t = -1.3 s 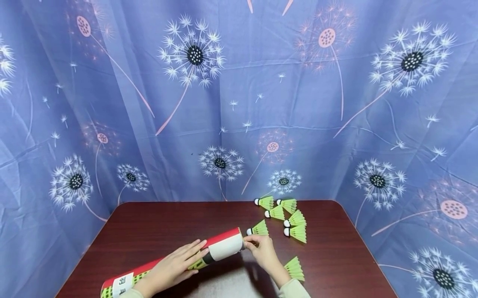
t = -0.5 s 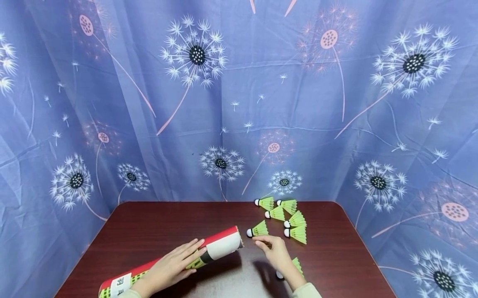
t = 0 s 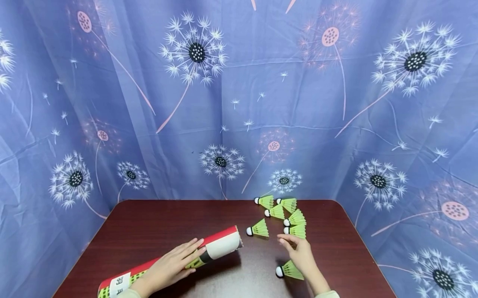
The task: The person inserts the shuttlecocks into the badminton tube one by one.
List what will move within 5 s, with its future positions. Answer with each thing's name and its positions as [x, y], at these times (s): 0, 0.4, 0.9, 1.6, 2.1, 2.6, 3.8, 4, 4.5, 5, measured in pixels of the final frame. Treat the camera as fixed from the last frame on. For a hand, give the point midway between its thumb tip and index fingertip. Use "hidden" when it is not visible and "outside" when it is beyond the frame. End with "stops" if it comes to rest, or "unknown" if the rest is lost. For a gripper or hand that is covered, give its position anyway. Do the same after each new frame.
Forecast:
yellow-green shuttlecock: [290, 270] [290, 270] [290, 270] [288, 270] [287, 267] [285, 261] [263, 233] [258, 232] [247, 234] [244, 236]
right hand: [281, 239] [302, 241] [307, 251] [297, 259] [294, 261] [293, 257] [273, 231] [268, 230] [255, 233] [249, 235]

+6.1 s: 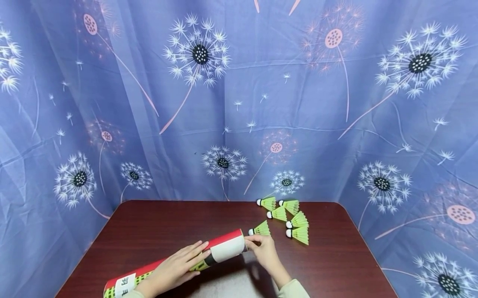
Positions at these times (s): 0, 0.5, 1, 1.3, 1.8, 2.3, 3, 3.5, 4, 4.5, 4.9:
yellow-green shuttlecock: [261, 229] [261, 229] [261, 229] [261, 229] [261, 233] [260, 233] [257, 233] [253, 234] [246, 234] [243, 235] [242, 236]
right hand: [246, 240] [255, 236] [273, 227] [275, 226] [271, 233] [271, 234] [269, 234] [263, 236] [254, 237] [250, 238] [247, 241]

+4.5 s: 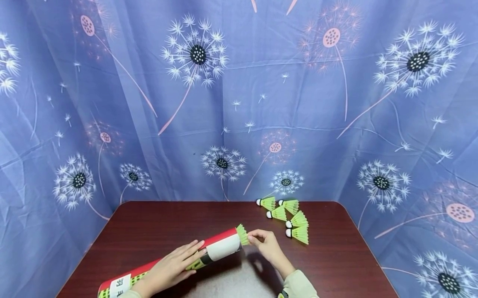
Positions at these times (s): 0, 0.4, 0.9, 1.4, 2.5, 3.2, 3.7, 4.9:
yellow-green shuttlecock: [298, 234] [298, 234] [298, 234] [298, 234] [298, 234] [298, 234] [298, 235] [286, 230]
right hand: [249, 238] [246, 241] [243, 243] [250, 239] [304, 222] [308, 231] [308, 236] [298, 232]

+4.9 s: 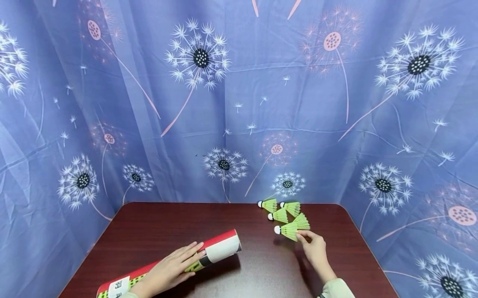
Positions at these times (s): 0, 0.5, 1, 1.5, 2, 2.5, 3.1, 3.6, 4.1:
yellow-green shuttlecock: [288, 231] [273, 229] [261, 232] [249, 236] [244, 238] [243, 238] [240, 237] hidden hidden
right hand: [299, 234] [286, 232] [274, 235] [259, 240] [250, 242] [250, 241] [245, 244] [245, 245] [257, 240]

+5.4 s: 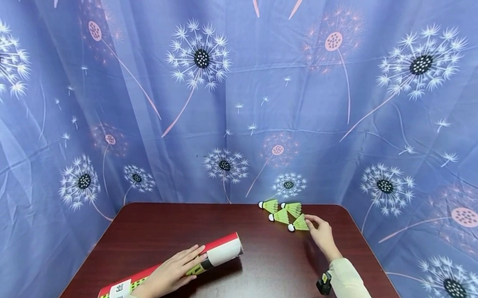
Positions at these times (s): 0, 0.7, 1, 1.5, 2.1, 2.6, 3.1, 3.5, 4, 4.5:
yellow-green shuttlecock: [299, 223] [299, 225] [298, 228] [298, 231] [290, 230] [279, 228] [263, 231] [253, 236] [247, 239] [245, 239]
right hand: [308, 219] [311, 228] [309, 231] [310, 232] [302, 231] [290, 230] [276, 233] [266, 239] [256, 242] [252, 244]

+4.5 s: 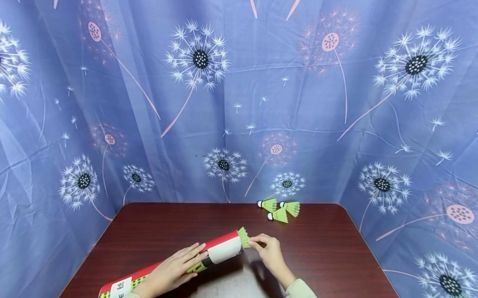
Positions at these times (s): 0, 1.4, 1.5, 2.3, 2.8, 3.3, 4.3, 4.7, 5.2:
yellow-green shuttlecock: [279, 215] [279, 215] [279, 215] [279, 215] [278, 217] [276, 220] [264, 226] [255, 230] [245, 235]
right hand: [251, 242] [262, 235] [268, 231] [290, 220] [287, 222] [286, 223] [276, 229] [268, 234] [254, 240]

